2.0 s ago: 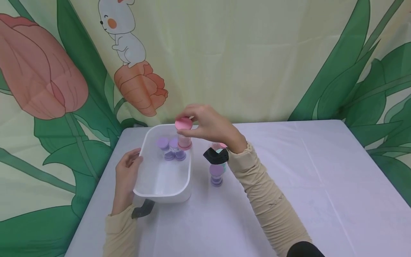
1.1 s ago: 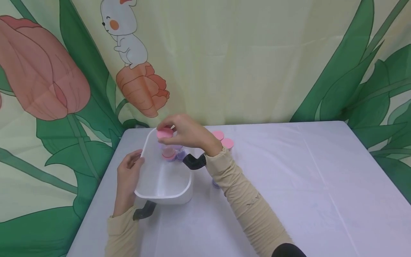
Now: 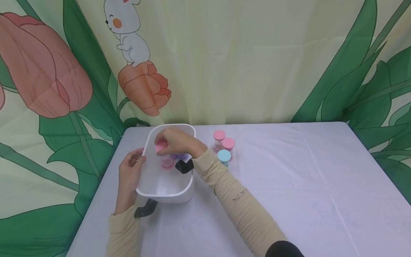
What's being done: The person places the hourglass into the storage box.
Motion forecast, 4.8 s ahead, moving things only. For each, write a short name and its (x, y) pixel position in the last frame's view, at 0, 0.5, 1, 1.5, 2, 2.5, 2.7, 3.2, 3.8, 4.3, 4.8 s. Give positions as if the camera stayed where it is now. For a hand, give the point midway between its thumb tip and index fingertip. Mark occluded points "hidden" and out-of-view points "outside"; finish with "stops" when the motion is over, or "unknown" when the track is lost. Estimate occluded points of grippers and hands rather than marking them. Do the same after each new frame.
right hand: (158, 149) (159, 155) (158, 156) (158, 155) (159, 151) (162, 148) (164, 146) (168, 147) (179, 144) (192, 143) (205, 142)

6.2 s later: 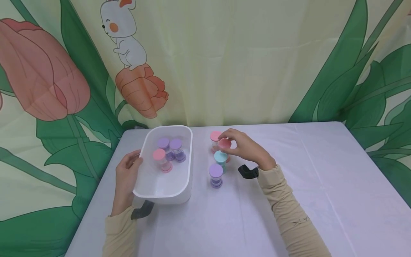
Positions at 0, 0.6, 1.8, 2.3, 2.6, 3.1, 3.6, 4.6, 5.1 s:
pink hourglass: (225, 148) (225, 148) (226, 147) (228, 143) (229, 141) (226, 136) (217, 131) (189, 128) (176, 131)
right hand: (223, 146) (226, 146) (227, 144) (229, 139) (229, 136) (227, 132) (217, 127) (188, 124) (174, 126)

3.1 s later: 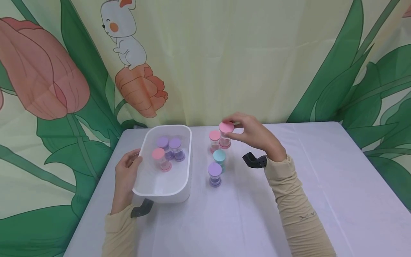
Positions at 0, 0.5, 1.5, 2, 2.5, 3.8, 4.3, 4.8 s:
pink hourglass: (225, 135) (216, 130) (189, 127) (176, 130) (171, 136) (168, 153) (169, 156) (172, 157)
right hand: (226, 131) (217, 126) (187, 123) (174, 125) (168, 132) (164, 149) (165, 151) (168, 152)

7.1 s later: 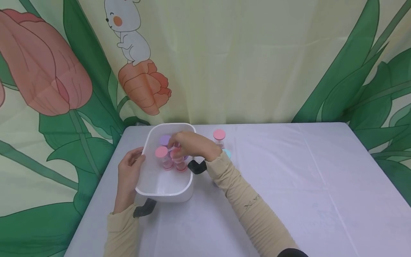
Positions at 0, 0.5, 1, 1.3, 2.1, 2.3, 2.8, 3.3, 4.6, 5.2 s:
right hand: (173, 153) (175, 147) (186, 143) (194, 140) (211, 137) (214, 136) (218, 137) (219, 137) (215, 128) (209, 123)

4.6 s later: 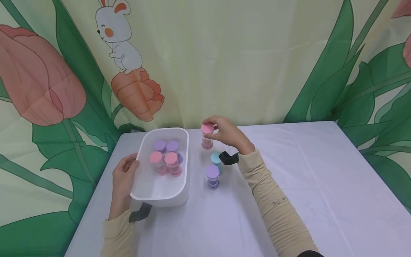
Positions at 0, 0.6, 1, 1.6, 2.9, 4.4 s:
pink hourglass: (207, 136) (201, 132) (197, 129) (186, 132) (167, 144) (152, 156)
right hand: (206, 130) (200, 126) (195, 123) (183, 126) (163, 140) (145, 152)

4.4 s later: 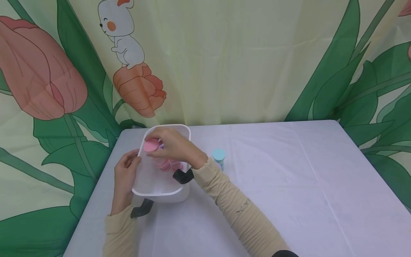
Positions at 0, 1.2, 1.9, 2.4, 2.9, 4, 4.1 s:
pink hourglass: (155, 153) (155, 169) (157, 170) stops
right hand: (148, 149) (149, 164) (153, 168) (150, 165) (152, 160) (173, 160) (176, 159)

